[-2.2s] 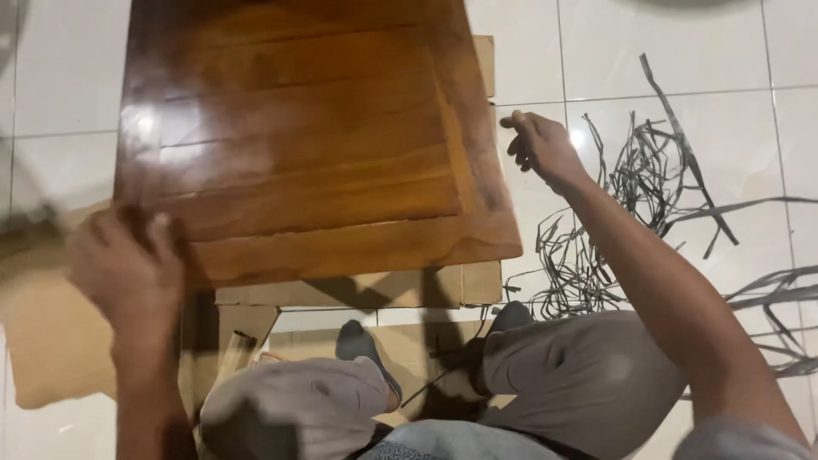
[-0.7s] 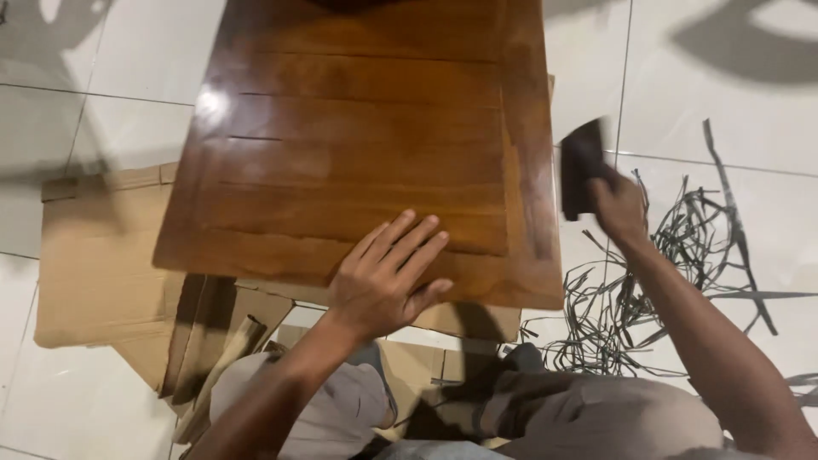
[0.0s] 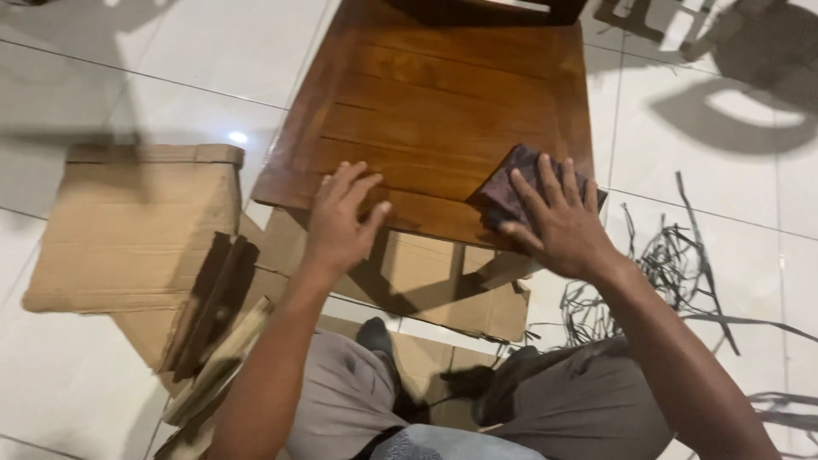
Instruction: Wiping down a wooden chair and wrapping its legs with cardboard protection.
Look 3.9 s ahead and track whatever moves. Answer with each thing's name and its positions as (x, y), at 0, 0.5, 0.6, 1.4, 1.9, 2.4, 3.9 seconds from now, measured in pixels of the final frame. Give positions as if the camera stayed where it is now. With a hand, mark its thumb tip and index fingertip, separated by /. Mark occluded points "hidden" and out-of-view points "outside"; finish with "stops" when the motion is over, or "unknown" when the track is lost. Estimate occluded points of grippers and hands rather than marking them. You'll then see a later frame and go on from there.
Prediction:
dark purple cloth: (527, 192) (502, 203) (533, 194) (518, 179) (538, 187) (531, 182) (415, 199)
left hand: (389, 203)/(380, 177) (396, 202)/(389, 181) (398, 208)/(391, 180) (431, 235)/(415, 185) (437, 244)/(426, 193) (435, 246)/(424, 194) (310, 204)/(282, 174)
right hand: (504, 229)/(514, 175) (478, 240)/(467, 200) (514, 220)/(512, 183) (479, 202)/(498, 159) (498, 201)/(522, 162) (486, 199)/(508, 161) (381, 241)/(385, 190)

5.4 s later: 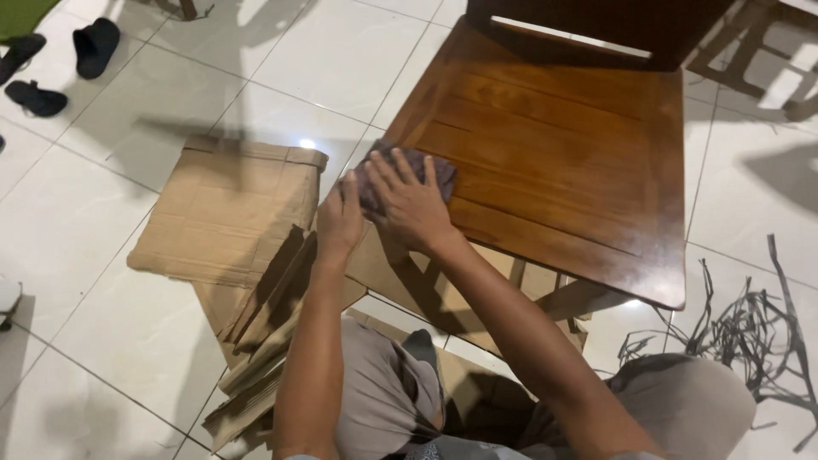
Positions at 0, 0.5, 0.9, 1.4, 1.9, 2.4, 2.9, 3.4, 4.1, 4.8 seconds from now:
brown wooden chair: (547, 153) (547, 153) (547, 153) (554, 166) (538, 197) (532, 190) (498, 182) stops
dark purple cloth: (404, 179) (460, 197) (620, 260) (641, 247) (656, 259) (638, 233) (490, 237) (446, 241) (436, 200) (534, 166)
left hand: (352, 175)/(358, 179) (369, 178)/(353, 164) (347, 171)/(344, 170) (351, 193)/(349, 187) (357, 263)/(356, 250) (414, 264)/(393, 232) (411, 241)/(405, 210) (389, 232)/(390, 196) (373, 237)/(379, 202) (441, 252)/(415, 206)
right hand: (367, 213)/(367, 164) (432, 227)/(431, 182) (573, 268)/(593, 231) (600, 252)/(608, 223) (623, 264)/(620, 233) (585, 255)/(603, 204) (471, 287)/(458, 230) (424, 297)/(408, 237) (414, 245)/(404, 193) (487, 184)/(511, 146)

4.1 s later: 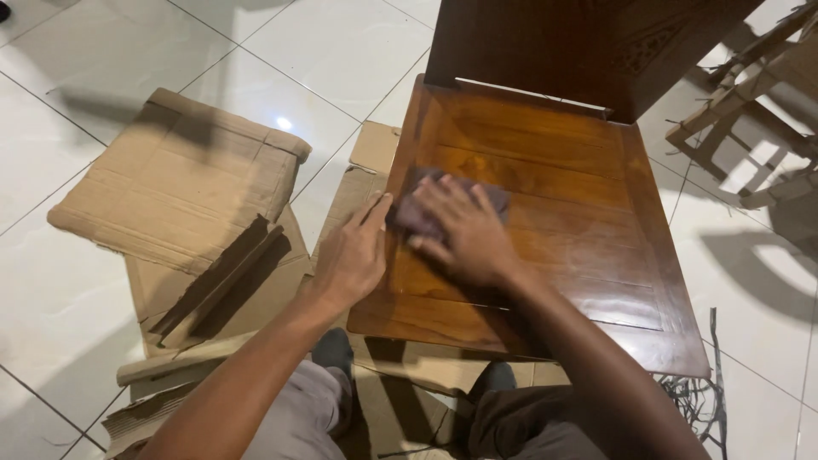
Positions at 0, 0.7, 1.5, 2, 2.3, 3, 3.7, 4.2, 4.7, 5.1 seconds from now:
dark purple cloth: (450, 208) (554, 198) (543, 233) (569, 227) (625, 215) (594, 218) (586, 202) (601, 189) (628, 164) (628, 155)
left hand: (375, 232)/(389, 195) (445, 264)/(426, 209) (454, 260)/(437, 208) (452, 258)/(435, 206) (452, 257)/(436, 206) (454, 258)/(442, 206) (456, 226)/(453, 186) (457, 220)/(457, 180) stops
right hand: (415, 250)/(417, 193) (504, 205)/(534, 171) (498, 272)/(510, 214) (519, 255)/(540, 206) (575, 222)/(607, 186) (542, 235)/(576, 192) (533, 218)/(565, 179) (551, 208)/(581, 169) (580, 166)/(616, 143) (589, 150)/(627, 133)

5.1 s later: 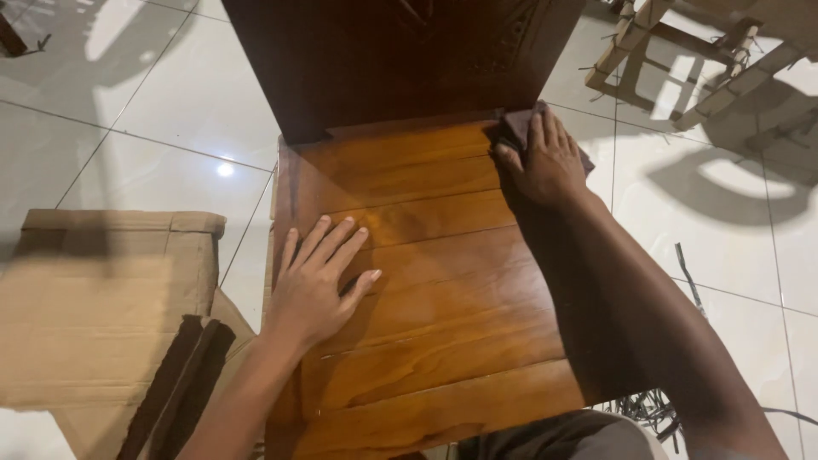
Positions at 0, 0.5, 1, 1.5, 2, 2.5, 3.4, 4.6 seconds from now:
dark purple cloth: (543, 141) (475, 155) (425, 175) (385, 179) (339, 181) (336, 199) (334, 208) (497, 203)
left hand: (374, 275)/(363, 232) (373, 277)/(358, 234) (357, 268)/(334, 235) (346, 262)/(330, 235) (317, 249)/(293, 212) (307, 246)/(291, 210) (313, 237)/(285, 207) (359, 250)/(351, 216)
right hand: (501, 148)/(538, 115) (422, 185)/(453, 130) (385, 224)/(403, 161) (353, 232)/(358, 170) (308, 232)/(298, 173) (322, 248)/(296, 201) (323, 274)/(291, 224) (450, 233)/(474, 182)

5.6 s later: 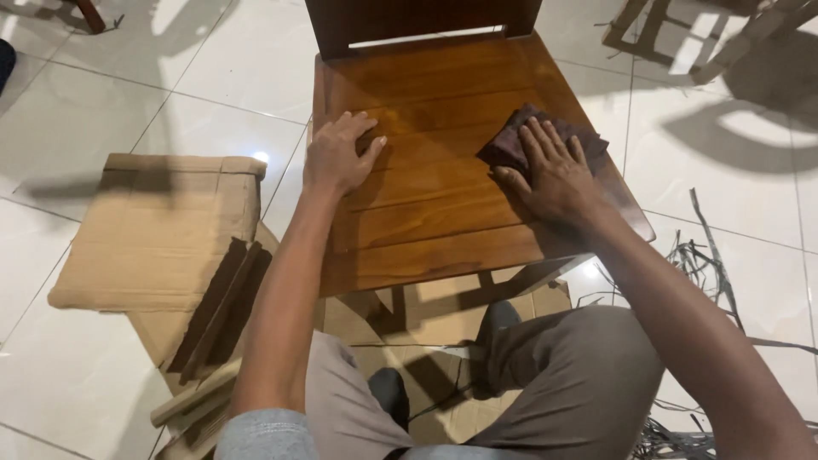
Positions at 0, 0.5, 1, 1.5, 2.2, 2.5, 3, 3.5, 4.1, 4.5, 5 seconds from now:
dark purple cloth: (544, 143) (525, 140) (531, 105) (488, 88) (498, 60) (492, 53) (396, 74) (371, 80) (364, 81) (378, 83) (479, 59)
left hand: (380, 142)/(374, 123) (385, 140)/(378, 121) (384, 139)/(378, 121) (401, 104)/(392, 95) (402, 108)/(396, 88) (402, 104)/(395, 90) (364, 85)/(352, 65) (349, 67)/(344, 70) (349, 61)/(344, 64) (360, 67)/(355, 69) (397, 92)/(390, 87)
right hand: (502, 174)/(523, 130) (480, 170)/(505, 126) (495, 124)/(509, 91) (463, 117)/(465, 83) (468, 94)/(480, 55) (458, 77)/(474, 43) (375, 106)/(372, 68) (373, 129)/(347, 90) (375, 128)/(353, 104) (373, 127)/(356, 93) (455, 68)/(466, 65)

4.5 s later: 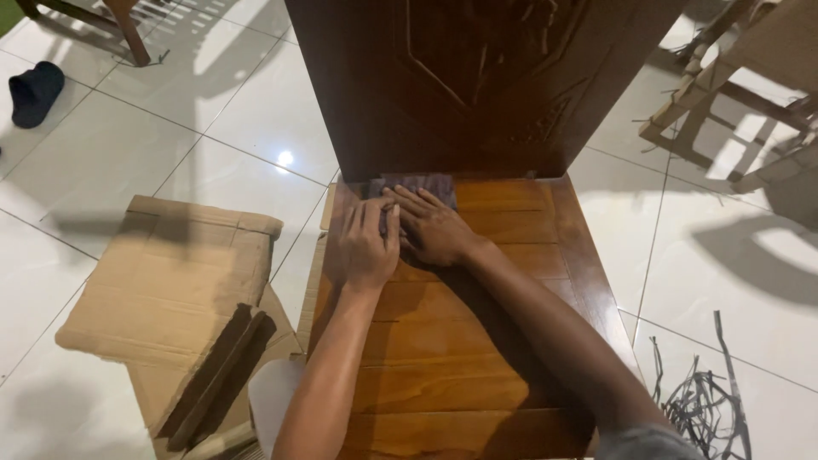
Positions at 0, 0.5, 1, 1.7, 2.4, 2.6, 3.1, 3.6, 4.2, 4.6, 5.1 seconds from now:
dark purple cloth: (414, 198) (527, 194) (547, 153) (572, 129) (505, 110) (464, 146) (421, 155) (405, 159) (385, 148) (411, 93) (459, 62)
left hand: (398, 205)/(392, 203) (433, 220)/(426, 210) (445, 211)/(431, 204) (452, 204)/(442, 195) (433, 207)/(419, 172) (425, 188)/(388, 149) (415, 196)/(386, 168) (365, 179)/(348, 167) (369, 179)/(351, 176) (403, 184)/(353, 162) (432, 194)/(390, 156)
right hand: (401, 243)/(390, 205) (500, 200)/(511, 195) (588, 134)/(551, 140) (556, 128)/(576, 105) (508, 101)/(516, 114) (457, 163)/(446, 138) (412, 180)/(403, 152) (390, 180)/(384, 175) (377, 173)/(374, 163) (392, 126)/(375, 93) (424, 104)/(426, 58)

